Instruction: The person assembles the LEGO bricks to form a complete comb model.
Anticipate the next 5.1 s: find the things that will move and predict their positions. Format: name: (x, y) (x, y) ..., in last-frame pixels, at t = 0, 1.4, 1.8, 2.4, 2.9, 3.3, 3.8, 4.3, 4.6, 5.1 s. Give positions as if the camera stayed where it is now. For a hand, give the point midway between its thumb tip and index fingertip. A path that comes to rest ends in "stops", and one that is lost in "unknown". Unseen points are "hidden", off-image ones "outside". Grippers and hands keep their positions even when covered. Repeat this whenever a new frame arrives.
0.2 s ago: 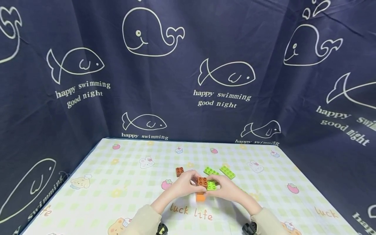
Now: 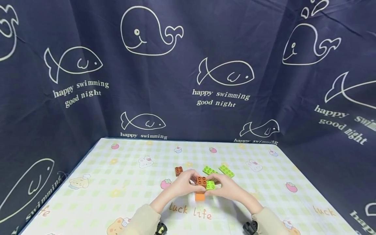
right hand: (208, 188) (226, 183) (232, 182) (238, 183) (240, 185) (240, 186) (238, 191) (236, 192) (236, 192) (236, 188)

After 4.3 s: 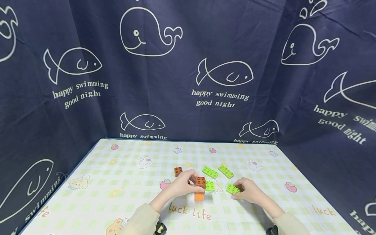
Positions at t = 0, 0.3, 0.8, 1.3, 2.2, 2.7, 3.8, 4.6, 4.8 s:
lime green LEGO plate: (234, 190) (233, 189) (234, 186) (233, 180) (230, 174) (225, 172) (218, 171) (210, 174) (208, 175)
right hand: (236, 193) (236, 192) (235, 188) (234, 181) (230, 174) (225, 171) (218, 171) (211, 174) (209, 175)

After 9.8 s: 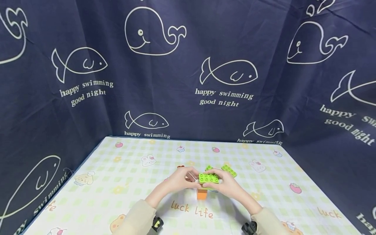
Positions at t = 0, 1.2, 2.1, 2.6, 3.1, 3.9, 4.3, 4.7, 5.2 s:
left hand: (204, 182) (193, 177) (192, 182) (190, 182) (190, 182) (190, 181) (191, 180) (192, 178) (192, 172)

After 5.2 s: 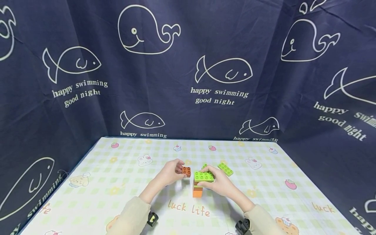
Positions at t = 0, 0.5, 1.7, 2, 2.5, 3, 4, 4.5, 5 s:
brown square LEGO brick: (186, 172) (188, 165) (197, 168) (198, 170) stops
left hand: (189, 172) (191, 166) (200, 168) (202, 170) (204, 173) stops

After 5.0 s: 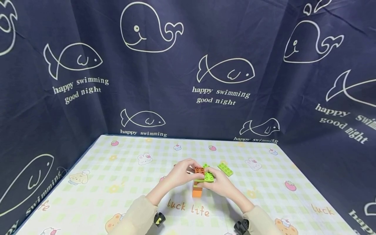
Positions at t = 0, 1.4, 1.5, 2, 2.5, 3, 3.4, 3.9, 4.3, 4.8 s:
right hand: (202, 180) (202, 180) (202, 180) (203, 180) (209, 180) (214, 180) (216, 180) (218, 176) (218, 174) (218, 171)

